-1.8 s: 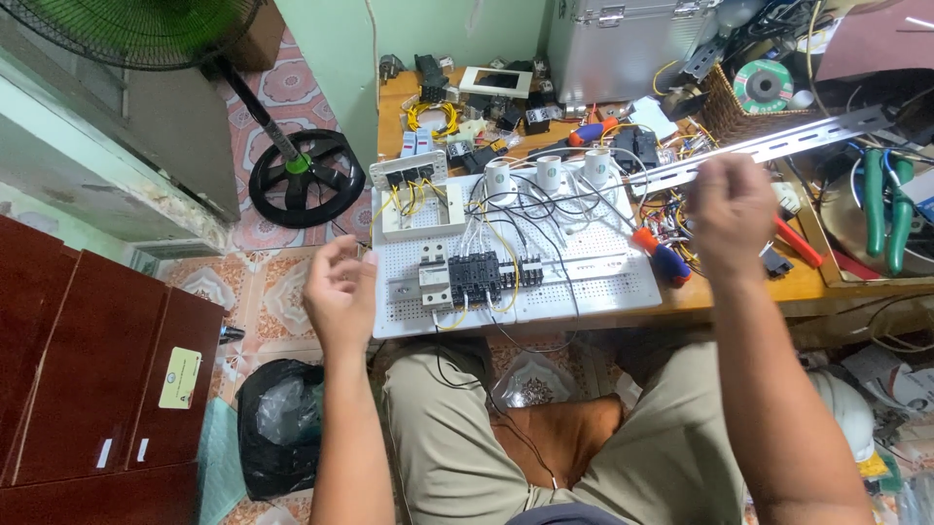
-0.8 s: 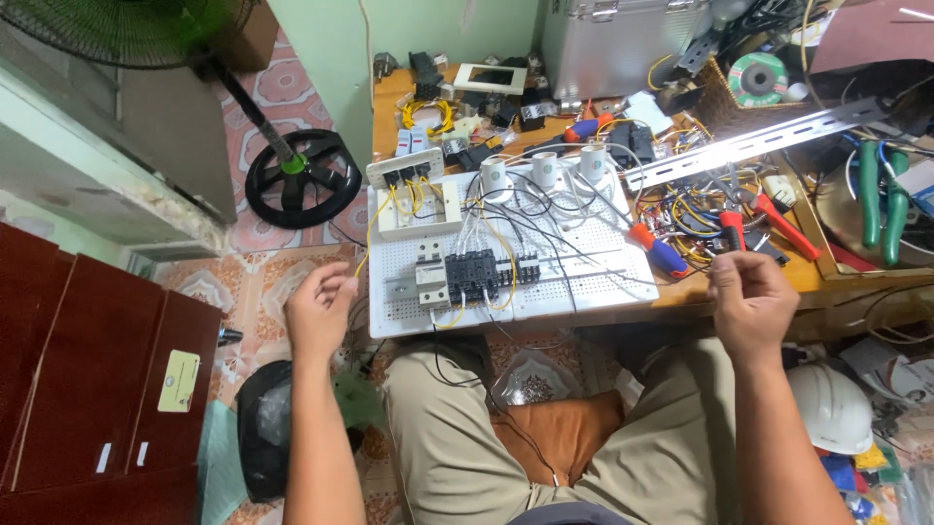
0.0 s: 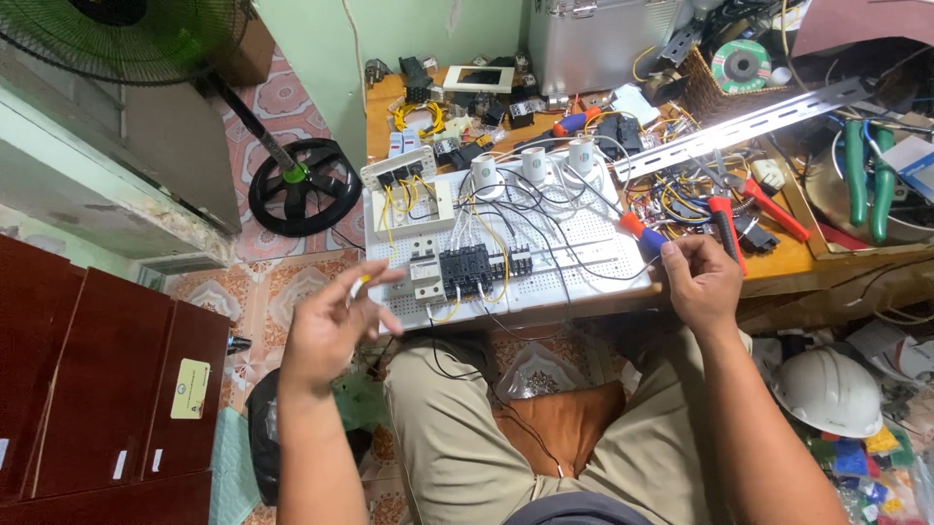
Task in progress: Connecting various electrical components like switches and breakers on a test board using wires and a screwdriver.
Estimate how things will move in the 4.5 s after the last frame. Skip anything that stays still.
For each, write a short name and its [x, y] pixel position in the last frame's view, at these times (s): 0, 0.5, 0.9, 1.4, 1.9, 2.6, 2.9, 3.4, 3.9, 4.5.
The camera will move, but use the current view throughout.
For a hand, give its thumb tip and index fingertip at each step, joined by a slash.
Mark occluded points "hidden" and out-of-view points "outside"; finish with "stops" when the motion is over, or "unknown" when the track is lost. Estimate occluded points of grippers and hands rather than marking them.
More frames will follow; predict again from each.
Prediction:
black wire: [581, 264] [581, 266] [580, 267] [578, 267] [575, 268] [551, 274] stops
yellow wire: [381, 223] [401, 191] [411, 186] [416, 187] [424, 188] [424, 185] [424, 184] [420, 184] [461, 186] [512, 189]
left hand: [380, 309]/[384, 262] [408, 213]/[413, 206] [411, 211]/[414, 215] [419, 211]/[420, 216] [433, 209]/[431, 204] [432, 208]/[433, 204] [431, 209]/[433, 206] [433, 211]/[434, 208] [433, 214]/[431, 201] [374, 163]/[360, 160]
right hand: [671, 241]/[670, 246] [669, 245]/[673, 256] [667, 246]/[670, 257] [666, 245]/[670, 256] [665, 246]/[669, 260] [513, 261]/[513, 236] [464, 200]/[461, 196] [466, 201]/[467, 200] [465, 201]/[468, 203] [585, 171]/[587, 176]

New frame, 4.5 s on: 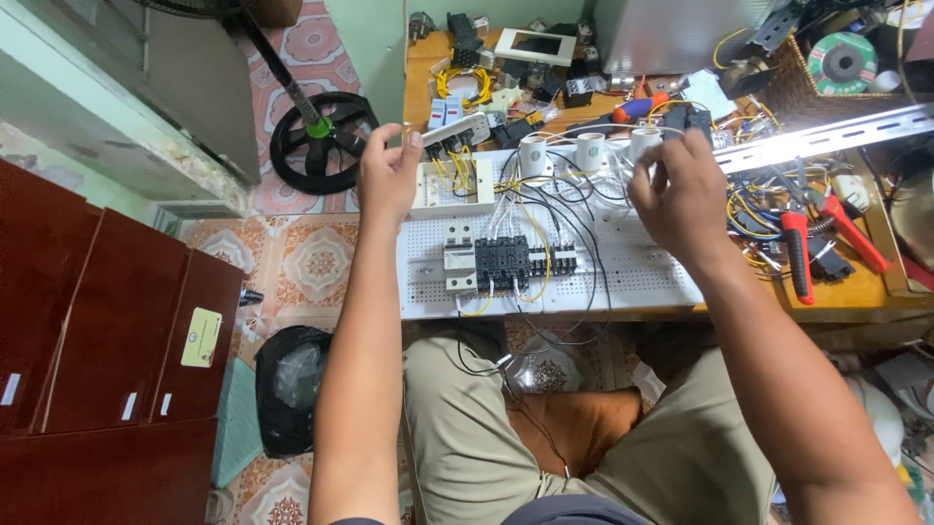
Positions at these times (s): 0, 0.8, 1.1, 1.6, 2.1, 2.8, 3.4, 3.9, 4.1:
white three-switch plate: [450, 136] [443, 147] [440, 149] [441, 150] [444, 156] [450, 163] [459, 171] [461, 171] [451, 173]
yellow wire: [562, 178] [538, 243] [538, 243] [538, 243] [506, 184] [507, 187] [516, 189] [566, 226] [566, 226]
left hand: [414, 132]/[398, 126] [432, 150]/[423, 155] [427, 151]/[419, 164] [434, 157]/[421, 163] [430, 156]/[423, 164] [436, 161]/[429, 170] [447, 170]/[444, 174] stops
right hand: [647, 166]/[650, 173] [546, 192]/[549, 168] [502, 198]/[505, 180] [512, 190]/[519, 173] [536, 182]/[541, 174] [522, 189]/[522, 177] [543, 185]/[549, 173] [501, 181]/[498, 156] [470, 175]/[466, 158]

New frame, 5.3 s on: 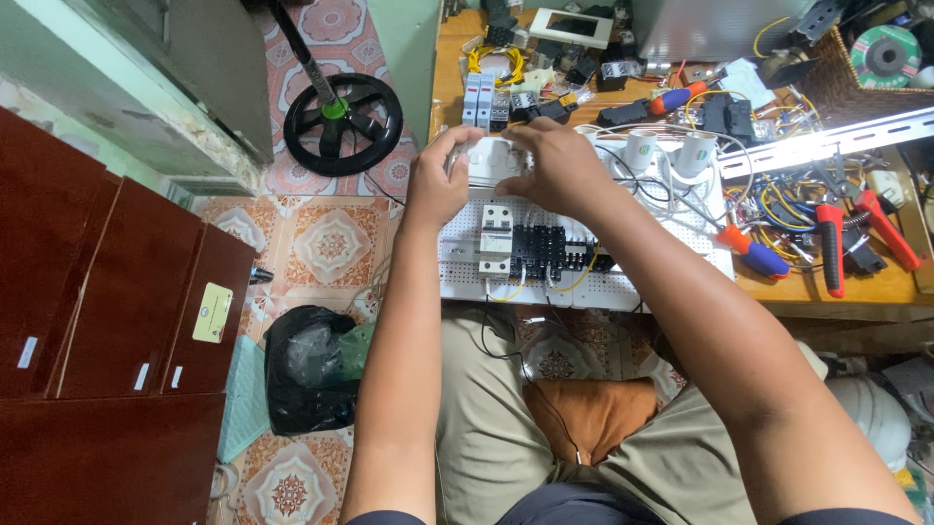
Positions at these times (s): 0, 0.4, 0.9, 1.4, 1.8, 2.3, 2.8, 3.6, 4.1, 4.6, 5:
cream faceplate frame: [571, 26] [571, 26] [571, 26] [571, 26] [571, 26] [571, 26] [571, 26] [571, 26] [596, 19] stops
left hand: [460, 155]/[481, 136] [468, 163]/[484, 141] [481, 187]/[480, 145] stops
right hand: [499, 182]/[503, 138] [500, 186]/[503, 147] [498, 190]/[503, 149] [503, 190]/[509, 149] [586, 163]/[591, 135] [537, 42]/[548, 56] [547, 53]/[529, 54] [548, 44]/[540, 55] [530, 59]/[529, 62] [542, 59]/[542, 49] [555, 16]/[561, 15]

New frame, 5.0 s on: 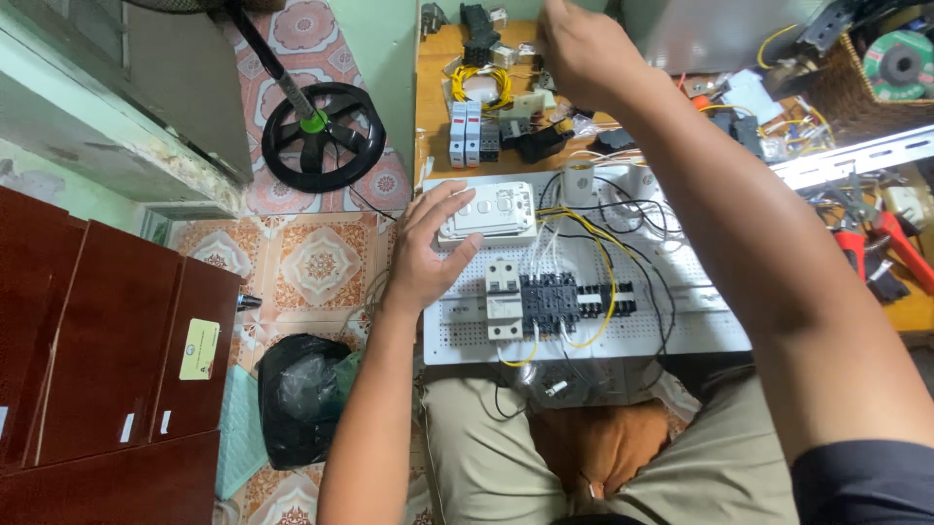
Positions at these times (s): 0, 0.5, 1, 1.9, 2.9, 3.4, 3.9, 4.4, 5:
small metal screw: hidden [810, 377] [789, 405] hidden hidden hidden hidden hidden hidden
left hand: [477, 233]/[473, 196] [487, 244]/[477, 199] [491, 250]/[489, 195] [491, 243]/[490, 202] [482, 234]/[490, 198] [485, 235]/[491, 194] [483, 231]/[492, 192] [489, 234]/[492, 192] [489, 237]/[493, 191]
right hand: [547, 39]/[553, 37] [828, 385]/[824, 372] [808, 414]/[810, 404] [521, 202]/[514, 201] [512, 210]/[518, 204] [513, 218]/[516, 214] [524, 203]/[522, 201] stops

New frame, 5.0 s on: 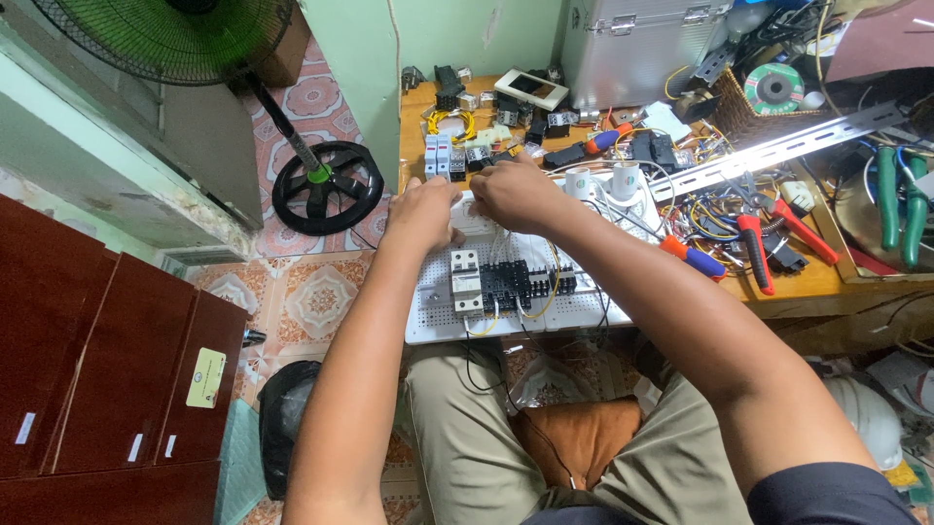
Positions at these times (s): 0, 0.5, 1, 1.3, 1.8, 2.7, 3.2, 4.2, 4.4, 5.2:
blue and orange screwdriver: [682, 252] [682, 252] [682, 252] [682, 255] [684, 259] [726, 232] [541, 122] [491, 133] [492, 134] [483, 139]
right hand: [477, 206]/[480, 200] [476, 204]/[479, 200] [488, 190]/[496, 183] [644, 216]/[658, 203] [694, 250]/[694, 244] [689, 259]/[658, 218] [514, 161]/[509, 177] [479, 162]/[481, 169] [481, 162]/[482, 169] [459, 180]/[481, 168]

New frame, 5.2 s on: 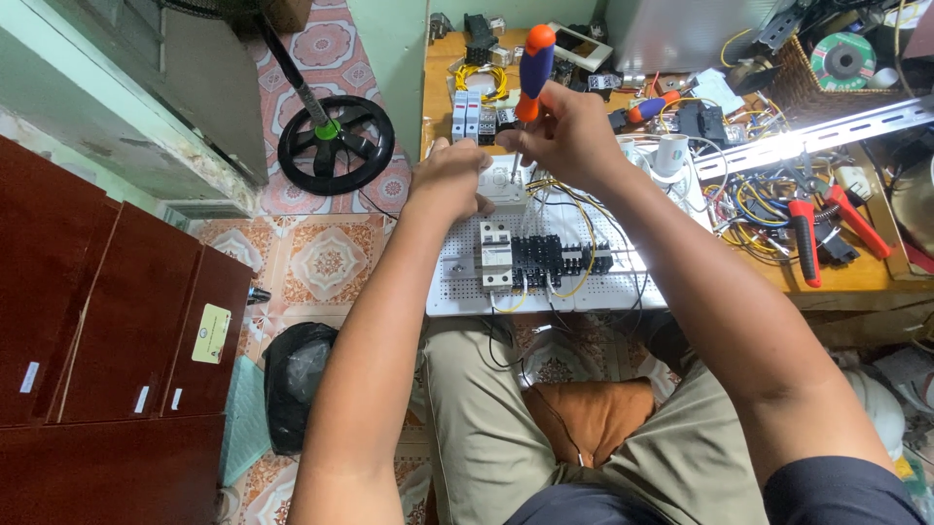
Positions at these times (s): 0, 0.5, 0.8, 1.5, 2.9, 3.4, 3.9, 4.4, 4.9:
blue and orange screwdriver: [531, 93] [534, 90] [533, 93] [594, 115] hidden [843, 421] [743, 406] [732, 393] [736, 381]
left hand: [484, 210]/[481, 169] [475, 201]/[486, 173] [483, 206]/[486, 168] [487, 209]/[490, 176] [484, 210]/[487, 165] [498, 208]/[495, 160] [497, 201]/[486, 158] [497, 139]/[483, 113] [473, 66]/[472, 49]
right hand: [499, 139]/[526, 128] [510, 138]/[515, 140] [509, 139]/[516, 139] [553, 136]/[559, 150] outside [824, 416]/[798, 455] [745, 412]/[738, 431] [728, 389]/[728, 406] [729, 372]/[718, 397]

